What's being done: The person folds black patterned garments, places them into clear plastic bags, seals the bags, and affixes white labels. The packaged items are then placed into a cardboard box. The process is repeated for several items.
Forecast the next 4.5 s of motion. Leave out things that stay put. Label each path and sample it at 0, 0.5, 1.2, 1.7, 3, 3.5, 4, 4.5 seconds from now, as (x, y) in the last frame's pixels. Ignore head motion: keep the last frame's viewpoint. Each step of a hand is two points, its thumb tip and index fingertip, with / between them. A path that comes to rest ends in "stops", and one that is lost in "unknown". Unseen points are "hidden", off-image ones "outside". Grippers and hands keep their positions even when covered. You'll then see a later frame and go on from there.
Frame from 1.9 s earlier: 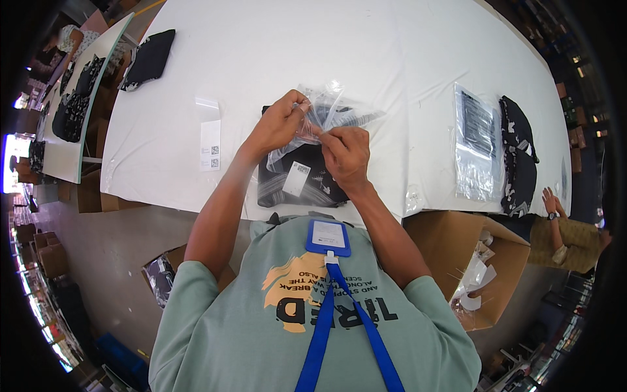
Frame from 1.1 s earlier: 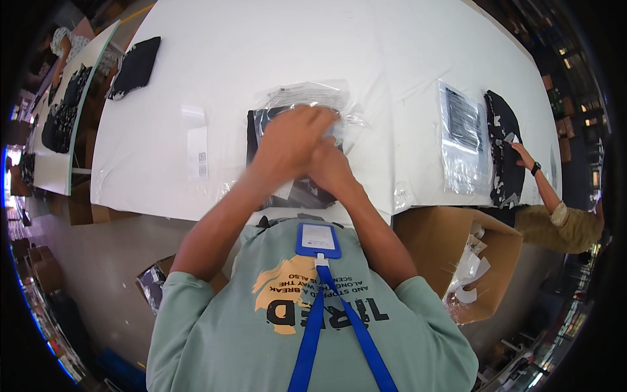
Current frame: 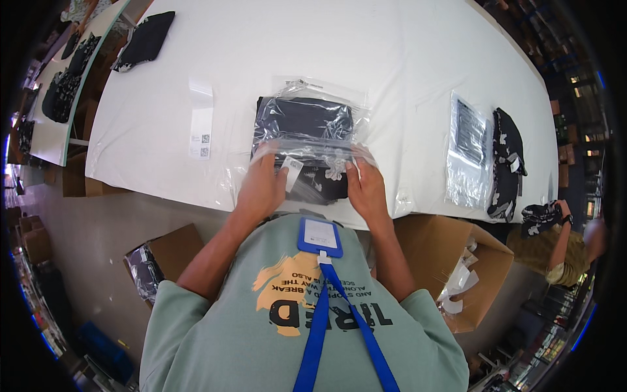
folded black floral garment: (303, 149) (303, 149) (303, 149) (303, 149) (303, 149) (305, 162) (307, 167) (307, 167)
clear plastic bag: (312, 122) outside (296, 52) (300, 70) (310, 106) (310, 117) (309, 144) (309, 149)
left hand: (285, 169)/(276, 143) (291, 45)/(269, 21) (284, 94)/(271, 70) (289, 127)/(278, 97) (254, 136)/(256, 130) (260, 144)/(262, 145) (252, 174)/(249, 174) (257, 177)/(262, 168)
right hand: (348, 163)/(351, 147) (336, 41)/(355, 20) (317, 95)/(325, 79) (334, 118)/(334, 99) (356, 150)/(357, 146) (354, 159)/(354, 156) (352, 192)/(352, 189) (356, 192)/(353, 185)

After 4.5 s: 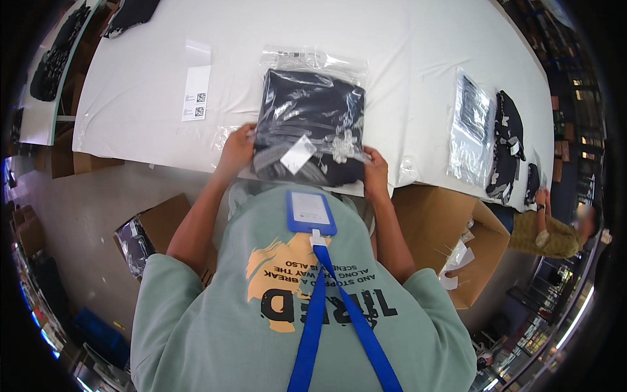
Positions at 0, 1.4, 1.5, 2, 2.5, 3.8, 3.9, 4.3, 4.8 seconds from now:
folded black floral garment: (311, 127) (310, 111) (310, 109) (307, 114) (310, 113) (311, 64) (311, 63) (307, 74) (307, 74)
clear plastic bag: (312, 110) (310, 112) (310, 109) (306, 115) (309, 113) (309, 73) (309, 72) (309, 76) (307, 80)
left hand: (255, 138)/(260, 129) (253, 155)/(264, 151) (251, 152)/(262, 149) (254, 165)/(246, 146) (247, 155)/(249, 125) (261, 109)/(252, 72) (266, 105)/(257, 70) (254, 114)/(249, 113) (251, 125)/(253, 120)
right hand: (358, 157)/(356, 150) (357, 163)/(348, 163) (358, 163)/(350, 165) (355, 206)/(363, 215) (354, 162)/(351, 156) (347, 120)/(360, 98) (344, 117)/(356, 105) (356, 130)/(358, 133) (268, 126)/(268, 123)

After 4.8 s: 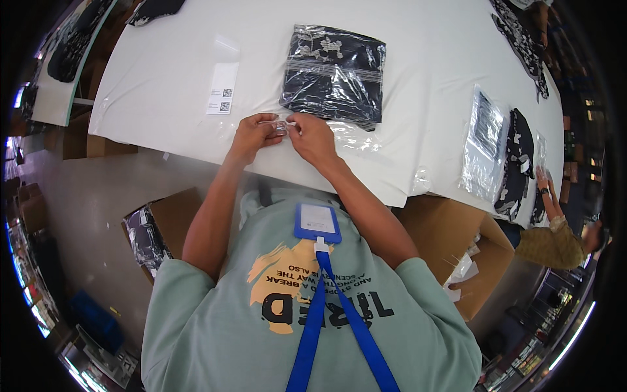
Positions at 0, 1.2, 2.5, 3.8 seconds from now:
left hand: (275, 124)/(277, 119) (267, 126)/(269, 127) (259, 126)/(261, 127) (262, 134)/(259, 124)
right hand: (291, 127)/(292, 124) (463, 205)/(460, 205) (489, 231)/(490, 228) (373, 155)/(376, 151)

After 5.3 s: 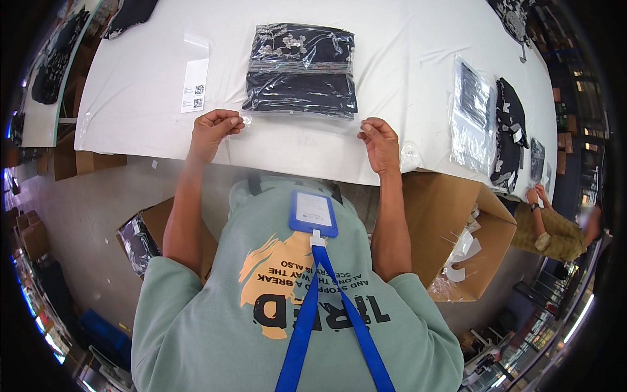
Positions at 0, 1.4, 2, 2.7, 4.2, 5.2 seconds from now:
left hand: (232, 123)/(236, 116) (241, 116)/(241, 117) (246, 115)/(247, 119) (250, 121)/(239, 114) (226, 49)/(241, 45) (202, 63)/(196, 64)
right hand: (366, 126)/(365, 121) (363, 116)/(361, 118) (362, 117)/(361, 120) (359, 121)/(363, 123) (396, 59)/(387, 54) (241, 101)/(240, 89)

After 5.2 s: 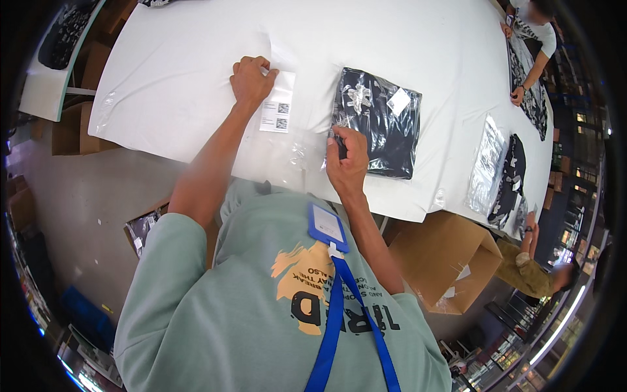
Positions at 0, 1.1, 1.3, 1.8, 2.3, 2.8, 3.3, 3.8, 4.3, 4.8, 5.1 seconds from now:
folded black floral garment: (379, 122) (379, 122) (379, 122) (379, 122) (379, 122) (379, 122) (379, 122) (375, 125) (385, 138) (270, 118) (164, 238)
clear plastic bag: (379, 122) (379, 122) (379, 122) (379, 122) (379, 122) (379, 122) (379, 122) (375, 125) (385, 138) (270, 118) (164, 238)
white label backing strip: (278, 88) (290, 88) (292, 89) (294, 91) (283, 85) (295, 81) (294, 87) stops
white QR code label: (277, 108) (290, 105) (291, 105) (289, 112) (331, 155) (399, 167) (393, 161) (392, 161) (416, 176) (353, 125) (190, 201)
left hand: (275, 72)/(266, 70) (296, 86)/(293, 93) (295, 86)/(292, 95) (293, 94)/(288, 100) (279, 82)/(273, 81) (287, 102)/(269, 79) (378, 175)/(389, 162) (361, 158)/(367, 140) (380, 133)/(365, 124) (221, 165)/(208, 143) (154, 284)/(145, 279)
right hand: (335, 139)/(337, 128) (301, 109)/(305, 101) (302, 111)/(305, 102) (303, 117)/(304, 112) (353, 158)/(357, 152) (415, 170)/(414, 160) (413, 166)/(409, 155) (418, 161)/(414, 155) (426, 157)/(414, 155) (371, 82)/(349, 90) (275, 136)/(270, 143)

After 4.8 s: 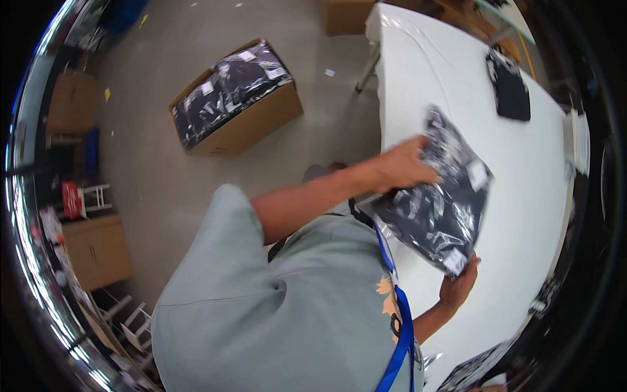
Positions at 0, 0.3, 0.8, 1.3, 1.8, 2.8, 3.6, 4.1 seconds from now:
folded black floral garment: (436, 196) (294, 96) (210, 102) (203, 107) (203, 107) (203, 107) hidden hidden
clear plastic bag: (436, 196) (294, 96) (210, 102) (203, 107) (203, 107) (203, 107) hidden hidden
white QR code label: (455, 262) (356, 131) (234, 104) (221, 102) hidden hidden hidden hidden
folded black floral garment: (508, 86) (508, 86) (508, 86) (508, 86) (508, 86) (510, 85) (514, 180) (461, 279)
left hand: (435, 180)/(431, 157) (270, 93)/(259, 75) (201, 132)/(185, 134) (301, 203)/(293, 198) (429, 121)/(423, 125) (506, 105)/(491, 105) (507, 243)/(492, 243) (490, 247)/(480, 239)
right hand: (477, 261)/(465, 248) (443, 211)/(428, 205) (433, 222)/(422, 218) (423, 232)/(415, 228) (425, 262)/(420, 259) (497, 176)/(489, 174) (494, 204)/(489, 188) (450, 277)/(451, 261)

